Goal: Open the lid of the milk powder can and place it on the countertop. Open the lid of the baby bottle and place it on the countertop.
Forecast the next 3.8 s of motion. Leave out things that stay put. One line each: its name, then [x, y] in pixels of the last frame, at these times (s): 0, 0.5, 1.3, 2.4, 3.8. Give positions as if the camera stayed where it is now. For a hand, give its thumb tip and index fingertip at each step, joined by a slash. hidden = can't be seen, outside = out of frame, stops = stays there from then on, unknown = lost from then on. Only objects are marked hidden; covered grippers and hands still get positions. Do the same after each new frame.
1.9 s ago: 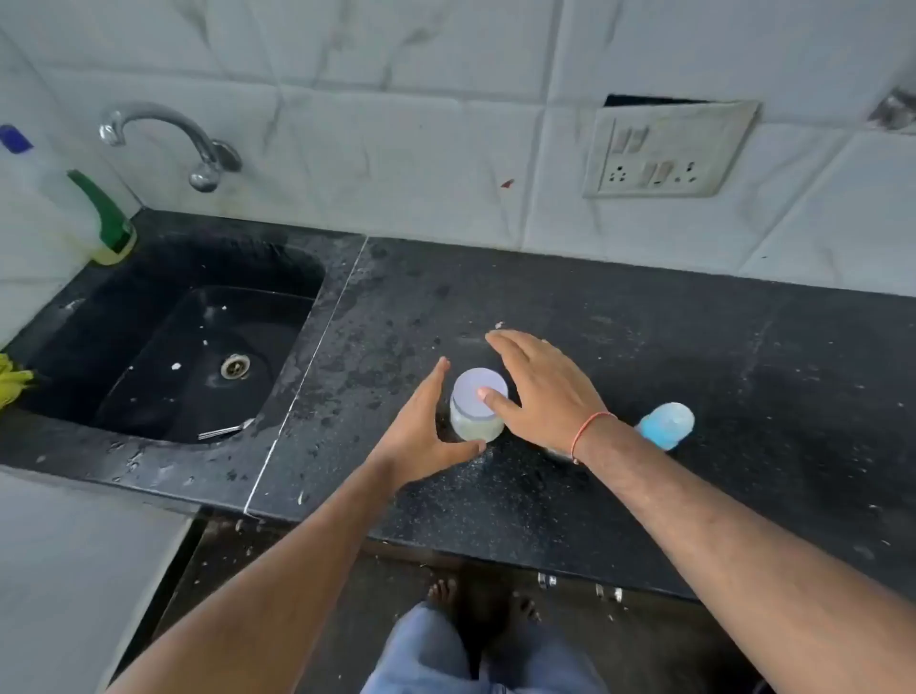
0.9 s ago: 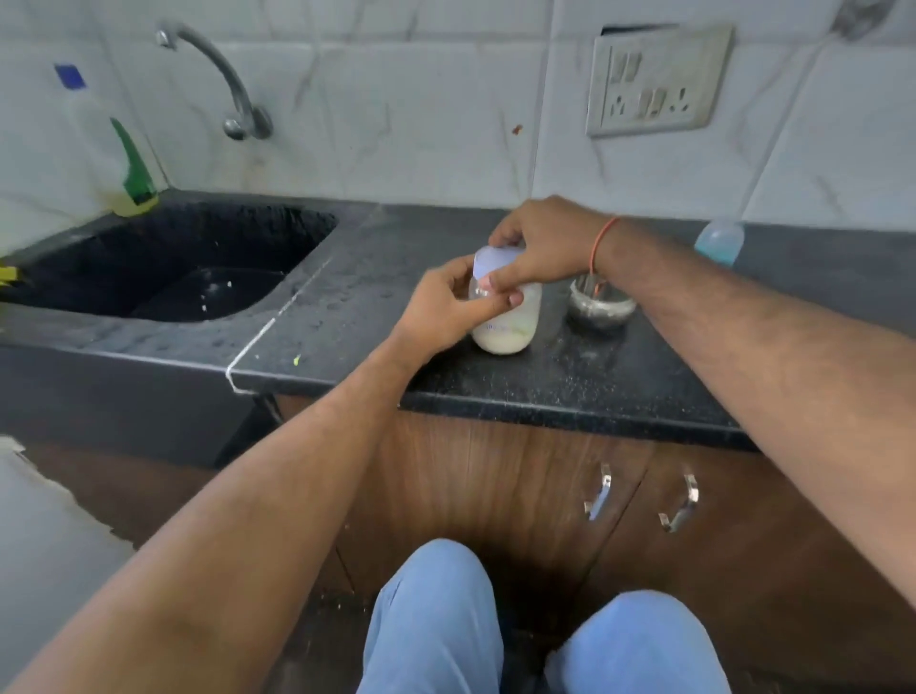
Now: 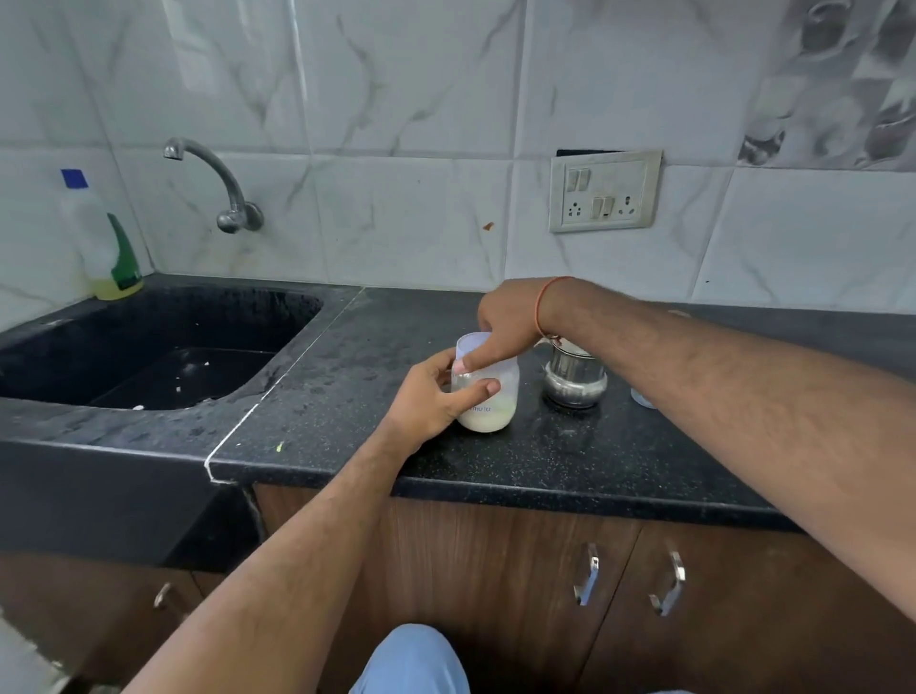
clear milk powder jar: [488, 396] [487, 396] [483, 382] [476, 361] [476, 361]
round lavender jar lid: [477, 346] [482, 348] [537, 316] [728, 423] [728, 423]
translucent baby bottle: [659, 367] [659, 367] [659, 367] [659, 367] [612, 401]
clear dome bottle cap: [673, 326] [673, 326] [673, 326] [673, 326] [626, 339]
teal bottle ring with nipple: [667, 341] [667, 341] [667, 341] [667, 341] [623, 360]
left hand: [492, 383]/[484, 363] [495, 385]/[483, 364] [492, 385]/[479, 355] [463, 360]/[442, 325] [529, 413]/[524, 390]
right hand: [455, 375]/[507, 351] [485, 373]/[451, 339] [552, 343]/[520, 294] [629, 336]/[639, 298] [614, 367]/[611, 347]

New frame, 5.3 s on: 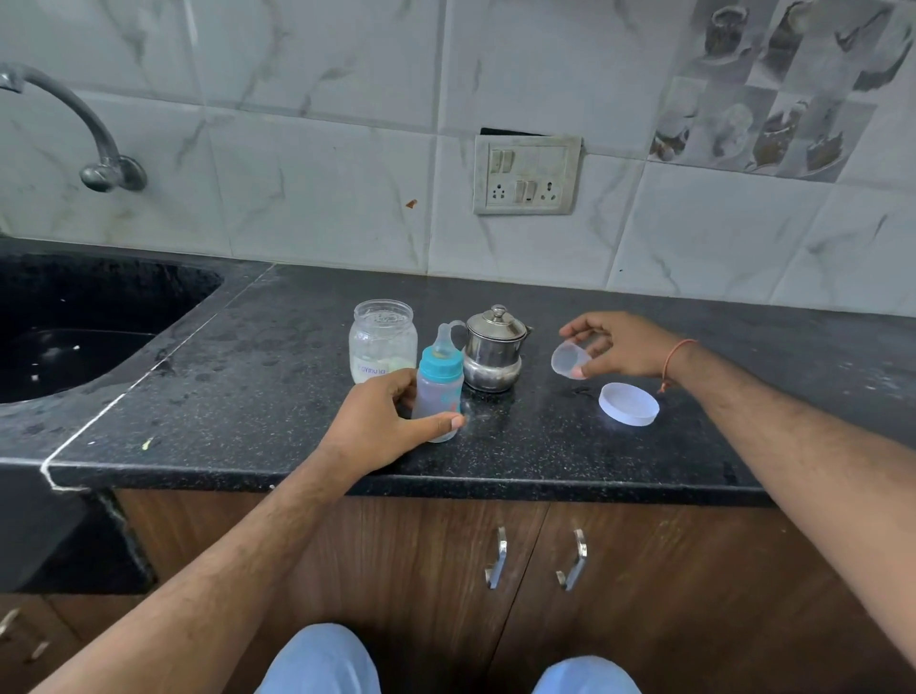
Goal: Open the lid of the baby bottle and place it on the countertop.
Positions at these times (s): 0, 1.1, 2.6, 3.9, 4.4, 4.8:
teal bottle ring with nipple: [441, 362] [441, 361] [436, 361] hidden [441, 356] [504, 327]
left hand: [459, 418]/[435, 390] [458, 418]/[435, 390] [454, 419]/[426, 415] [456, 420]/[437, 408] [457, 419]/[442, 401] [456, 419]/[443, 397]
right hand: [577, 378]/[565, 341] [584, 396]/[552, 350] [424, 384]/[457, 357] unknown

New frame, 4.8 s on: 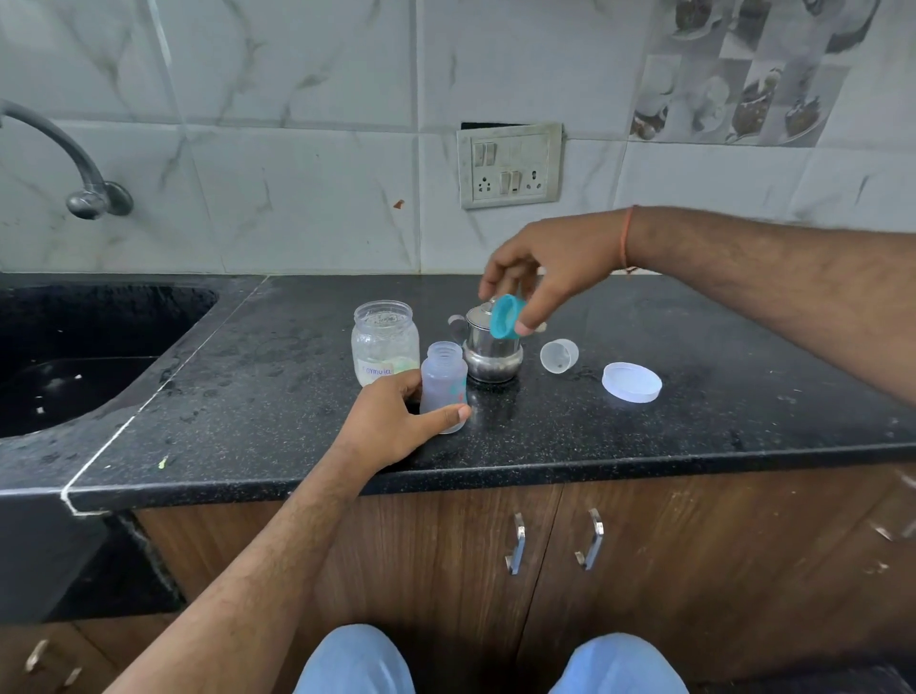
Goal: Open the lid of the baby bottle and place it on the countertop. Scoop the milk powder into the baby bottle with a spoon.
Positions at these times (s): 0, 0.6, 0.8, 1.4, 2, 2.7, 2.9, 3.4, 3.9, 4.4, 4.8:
clear milk powder jar: [385, 343] [385, 343] [385, 343] [385, 343] [385, 343] [384, 350] [418, 360] [473, 370] [468, 379] [469, 385] [473, 389]
translucent baby bottle: [444, 385] [443, 385] [444, 384] [443, 385] [415, 389] [339, 390] stops
teal bottle ring with nipple: [504, 316] [545, 367] [550, 365] stops
left hand: [465, 412]/[449, 391] [466, 410]/[448, 390] [465, 410]/[447, 390] [468, 408]/[441, 370] [384, 372]/[371, 349] [351, 394]/[328, 361] [362, 400]/[329, 353] [507, 407]/[449, 307] [494, 408]/[473, 334] [488, 416]/[476, 339] [489, 418]/[480, 341]
right hand: [522, 335]/[491, 304] [562, 384]/[529, 357] [562, 385]/[534, 361] [551, 371]/[538, 340] [417, 416]/[421, 374] [386, 341]/[405, 342] [418, 346]/[440, 348] [477, 397]/[487, 386] [478, 378]/[466, 378] [483, 390]/[473, 395] [480, 398]/[504, 393]

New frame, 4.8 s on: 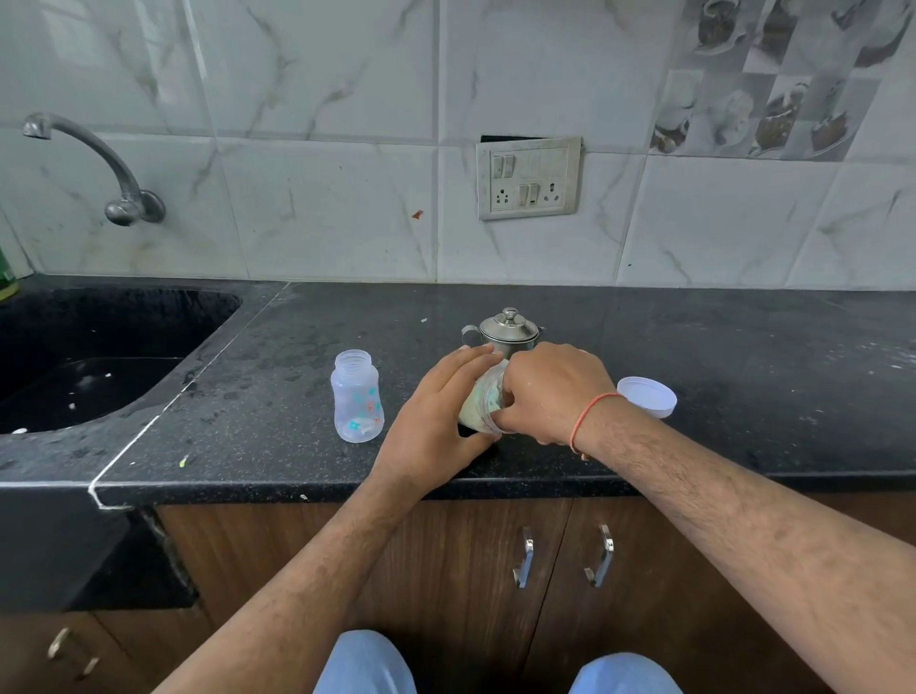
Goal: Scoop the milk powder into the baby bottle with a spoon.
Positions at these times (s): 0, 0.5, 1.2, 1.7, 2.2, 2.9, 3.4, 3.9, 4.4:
clear milk powder jar: [484, 399] [490, 394] [486, 387] [472, 377] [470, 375] [468, 375] [468, 375] [459, 376] [446, 389]
small light blue measuring scoop: hidden [496, 390] [494, 387] [501, 356] [495, 348] [500, 358] [501, 358] [505, 321] [448, 323]
left hand: [499, 429]/[493, 352] [501, 430]/[488, 348] [501, 426]/[478, 344] [503, 410]/[458, 331] [499, 405]/[456, 335] [497, 409]/[456, 330] [497, 408]/[454, 330] [485, 406]/[413, 360] [384, 405]/[343, 367]
right hand: [490, 409]/[514, 405] [506, 376]/[525, 378] [500, 373]/[503, 383] [535, 334]/[533, 348] [528, 331]/[526, 339] [528, 340]/[529, 345] [534, 338]/[532, 353] [541, 313]/[536, 332] [486, 312]/[487, 325]

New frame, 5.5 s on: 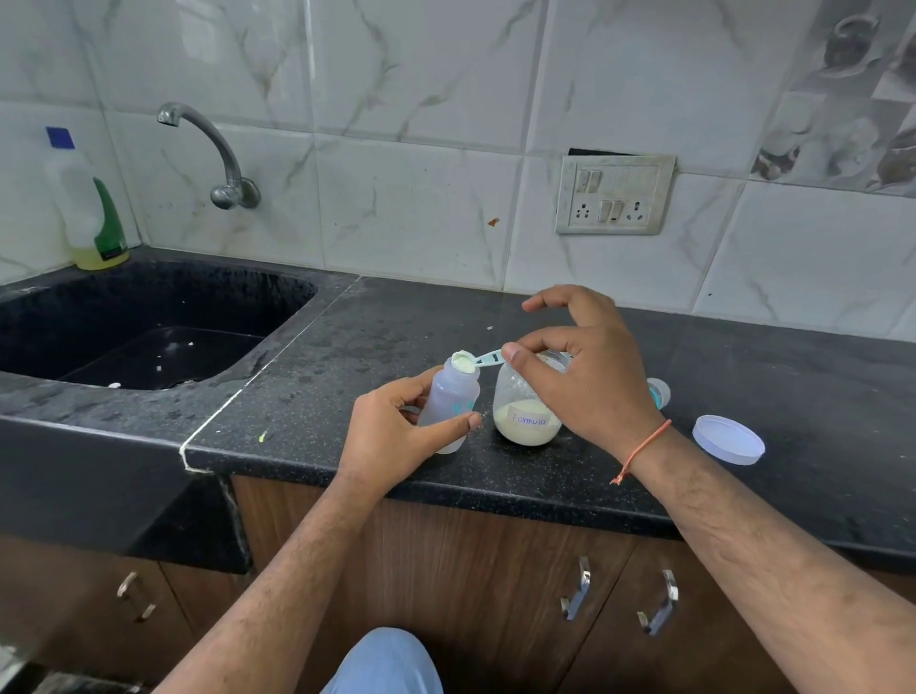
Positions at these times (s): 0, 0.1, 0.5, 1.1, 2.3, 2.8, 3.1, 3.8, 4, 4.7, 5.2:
clear milk powder jar: [524, 403] [524, 403] [524, 403] [524, 403] [546, 386] [553, 394] [553, 393] [542, 389] [538, 390] [530, 399] [530, 399]
translucent baby bottle: [451, 402] [451, 403] [449, 402] [447, 401] [434, 387] [434, 387] [434, 387] [434, 387] [434, 387] [434, 385] [451, 393]
small light blue measuring scoop: [479, 359] [477, 365] [472, 366] [471, 366] [564, 361] [558, 389] [556, 388] [581, 356] [586, 343] [513, 329] [484, 344]
left hand: [475, 418]/[450, 366] [475, 417]/[450, 365] [475, 417]/[452, 364] [475, 418]/[450, 363] [582, 427]/[502, 336] [564, 436]/[542, 359] [565, 435]/[541, 358] [563, 423]/[518, 357] [562, 424]/[501, 345] [453, 400]/[429, 366] [470, 408]/[448, 368]
right hand: [510, 346]/[514, 358] [505, 355]/[510, 366] [498, 359]/[505, 365] [497, 358]/[506, 365] [591, 351]/[594, 360] [570, 391]/[580, 401] [567, 387]/[571, 399] [620, 339]/[615, 348] [628, 331]/[621, 340] [552, 318]/[551, 323] [518, 326]/[515, 336]

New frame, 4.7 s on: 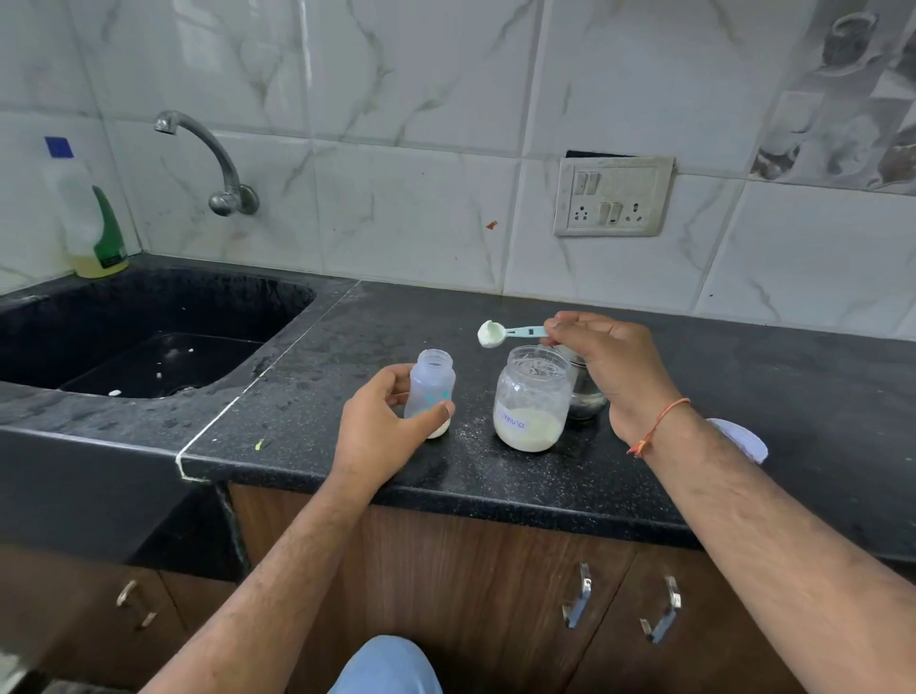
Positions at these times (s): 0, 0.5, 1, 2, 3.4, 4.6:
translucent baby bottle: [431, 391] [448, 399] [449, 401] [446, 399] [432, 389] [434, 390]
small light blue measuring scoop: [510, 333] [480, 350] [472, 367] [478, 371] hidden hidden
left hand: [450, 406]/[425, 372] [467, 414]/[445, 373] [467, 417]/[444, 374] [468, 420]/[444, 374] [453, 405]/[408, 355] [556, 431]/[501, 359]
right hand: [549, 322]/[548, 327] [515, 331]/[512, 341] [494, 355]/[501, 367] [499, 364]/[512, 368] [582, 341]/[587, 356] [613, 387]/[621, 336]

